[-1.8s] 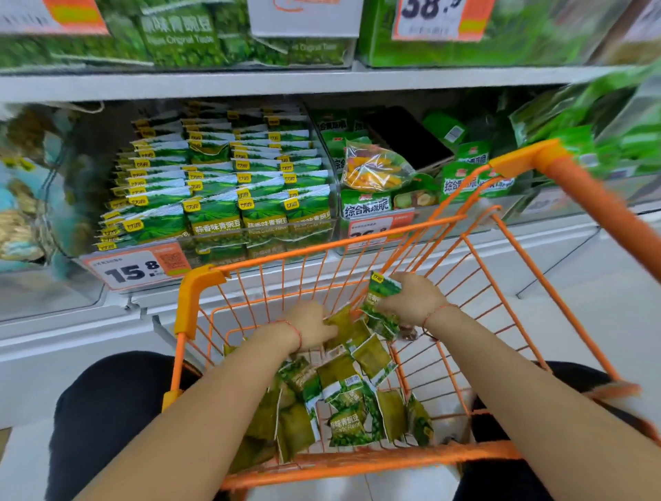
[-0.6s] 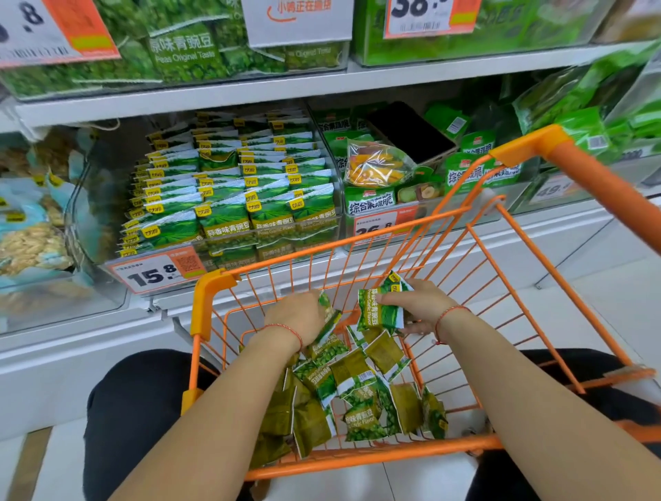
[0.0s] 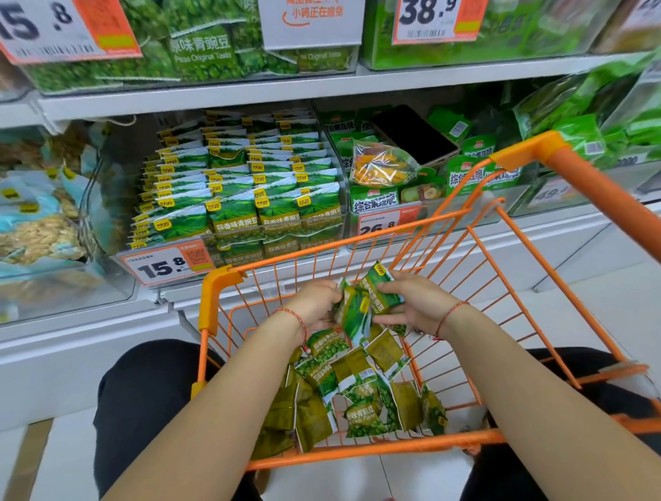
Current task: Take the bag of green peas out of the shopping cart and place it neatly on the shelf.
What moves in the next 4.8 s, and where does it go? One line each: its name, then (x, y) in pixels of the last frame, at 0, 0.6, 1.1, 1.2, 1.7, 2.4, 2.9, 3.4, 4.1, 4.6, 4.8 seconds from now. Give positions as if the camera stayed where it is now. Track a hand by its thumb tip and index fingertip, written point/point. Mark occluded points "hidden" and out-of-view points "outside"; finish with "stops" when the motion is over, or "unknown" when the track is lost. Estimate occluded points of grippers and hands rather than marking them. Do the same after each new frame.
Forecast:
bunch of green pea packets: (368, 302) (369, 301) (367, 294) (366, 295) (361, 294) (362, 285) (372, 294) (220, 230) (119, 176) (124, 140) (133, 135)
left hand: (339, 299)/(345, 296) (340, 309)/(354, 304) (335, 300)/(347, 303) (331, 296)/(336, 304) (338, 277)/(338, 288) (362, 264)/(360, 277) (390, 284)/(367, 275) (241, 253)/(230, 221) (127, 201)/(116, 150) (112, 180)/(117, 166) (113, 182)/(119, 171)
right hand: (373, 287)/(378, 273) (377, 285)/(372, 286) (379, 284)/(372, 276) (380, 284)/(380, 271) (347, 301)/(359, 286) (355, 286)/(364, 269) (373, 314)/(362, 271) (219, 244)/(237, 190) (133, 201)/(138, 172) (109, 139)/(145, 119) (126, 144)/(145, 113)

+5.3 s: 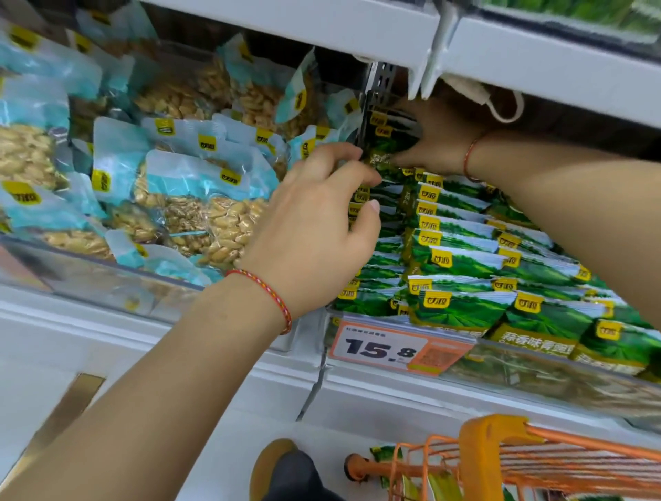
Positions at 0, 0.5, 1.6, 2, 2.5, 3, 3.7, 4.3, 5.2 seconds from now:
bunch of green pea packets: (390, 139) (387, 135) (387, 141) (389, 144) (413, 138) hidden hidden hidden hidden
left hand: (374, 198)/(377, 177) (370, 200)/(380, 179) (365, 200)/(379, 182) (364, 202)/(378, 184) (407, 233)/(401, 215) outside outside outside outside
right hand: (385, 161)/(385, 98) (373, 149)/(389, 104) (377, 161)/(392, 117) (390, 139)/(407, 112) (459, 184)/(442, 183) outside outside/(551, 496) outside outside

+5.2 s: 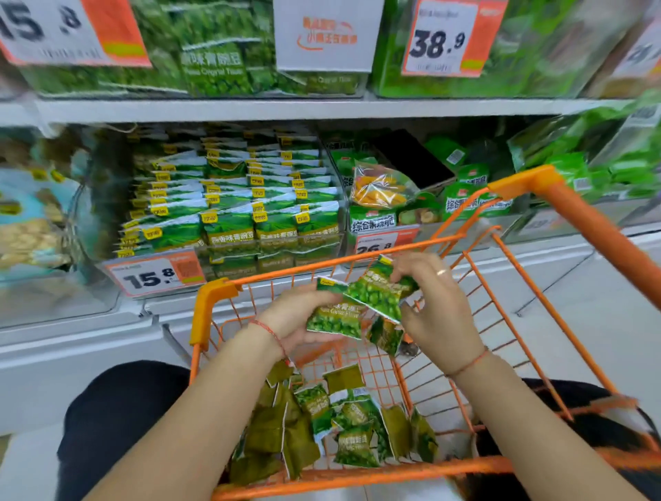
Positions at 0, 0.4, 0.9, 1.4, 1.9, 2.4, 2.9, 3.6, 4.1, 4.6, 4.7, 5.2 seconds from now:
bunch of green pea packets: (359, 303) (351, 311) (320, 293) (336, 301) (362, 325) (368, 327) (327, 254) (142, 191) (140, 154) (132, 156) (134, 158) (146, 164)
left hand: (344, 299)/(343, 297) (368, 296)/(356, 299) (328, 283)/(333, 275) (335, 281)/(351, 285) (365, 314)/(370, 297) (372, 303)/(382, 320) (334, 241)/(296, 187) (74, 184)/(63, 154) (102, 182)/(80, 158) (109, 193)/(96, 172) (108, 199)/(100, 178) (104, 203)/(104, 188)
right hand: (409, 300)/(391, 279) (387, 304)/(356, 293) (418, 275)/(408, 268) (383, 298)/(388, 294) (372, 309)/(371, 308) (382, 289)/(365, 305) (324, 270)/(343, 249) (130, 223)/(132, 181) (131, 164)/(145, 131) (137, 171)/(140, 142) (131, 170)/(132, 133) (141, 157)/(132, 135)

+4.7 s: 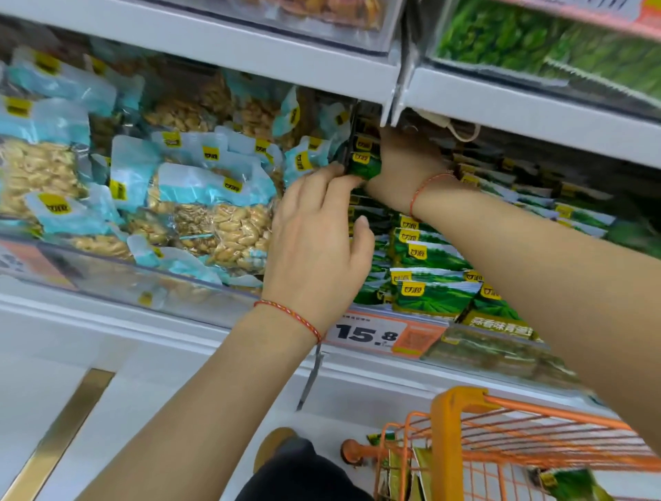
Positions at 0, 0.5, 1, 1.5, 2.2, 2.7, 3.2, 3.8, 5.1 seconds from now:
bunch of green pea packets: (365, 157) (372, 168) (375, 178) (372, 172) (369, 177) (381, 182) stops
left hand: (359, 215)/(351, 181) (350, 218)/(350, 195) (344, 222)/(351, 197) (345, 221)/(352, 198) (344, 221)/(353, 201) (396, 229)/(411, 203) outside outside outside
right hand: (360, 172)/(373, 126) (375, 159)/(371, 128) (383, 160)/(385, 125) (373, 167)/(383, 160) (374, 179)/(378, 173) (499, 251)/(482, 245) outside outside outside

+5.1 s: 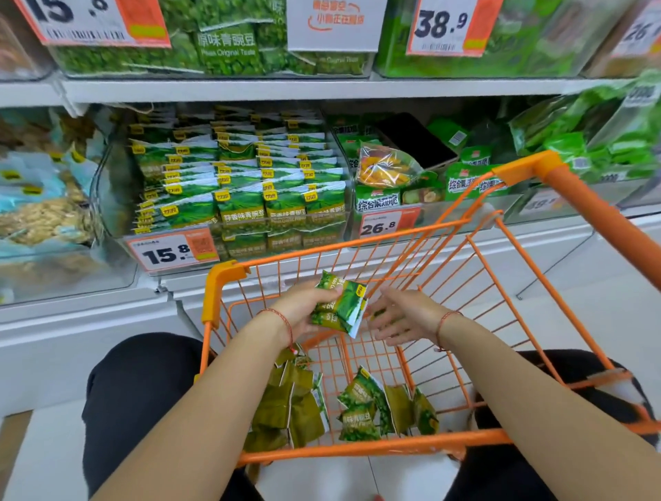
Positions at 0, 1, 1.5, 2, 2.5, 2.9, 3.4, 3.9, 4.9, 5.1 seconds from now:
bunch of green pea packets: (340, 305) (342, 300) (346, 291) (349, 254) (161, 196) (155, 202) (122, 152) (139, 157) (146, 163) (145, 164)
left hand: (347, 289)/(349, 288) (340, 288)/(341, 289) (345, 277)/(351, 287) (344, 236)/(355, 246) (163, 186)/(195, 194) (141, 181)/(155, 199) (46, 187)/(53, 173) (55, 184)/(57, 172) (79, 189)/(22, 146) (73, 191)/(2, 146)
right hand: (374, 289)/(366, 313) (364, 299)/(368, 305) (367, 285)/(370, 291) (368, 237)/(351, 250) (145, 214)/(171, 208) (118, 202)/(175, 206) (106, 175)/(149, 142) (148, 173)/(155, 142) (145, 182)/(140, 134) (146, 171)/(141, 138)

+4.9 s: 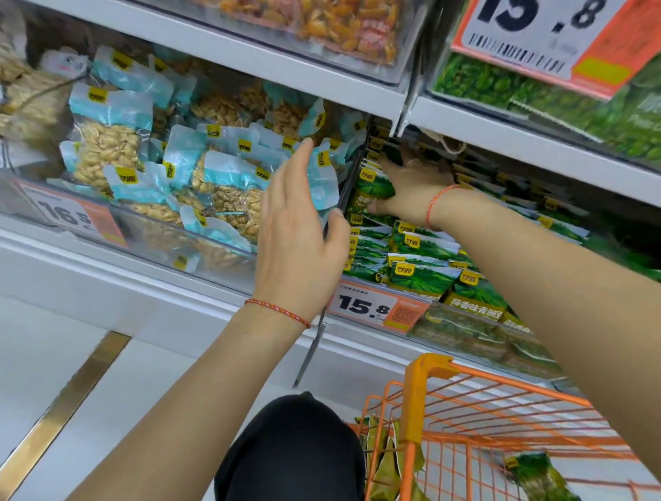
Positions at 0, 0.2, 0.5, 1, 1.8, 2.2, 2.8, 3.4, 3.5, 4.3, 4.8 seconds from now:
green pea packet: (537, 478) (537, 478) (537, 478) (537, 478) (525, 467) (519, 463) (504, 484) (624, 459) (626, 479) (623, 476) (588, 474)
left hand: (333, 208)/(307, 142) (328, 209)/(293, 136) (334, 220)/(304, 153) (550, 368)/(551, 305) outside outside outside/(524, 476) outside outside (597, 481)/(562, 453) outside/(533, 450)
right hand: (363, 205)/(378, 151) (374, 197)/(384, 159) (368, 204)/(382, 174) (592, 344)/(563, 329) outside/(564, 485) outside/(549, 464) outside/(544, 497) outside outside outside outside/(616, 492)

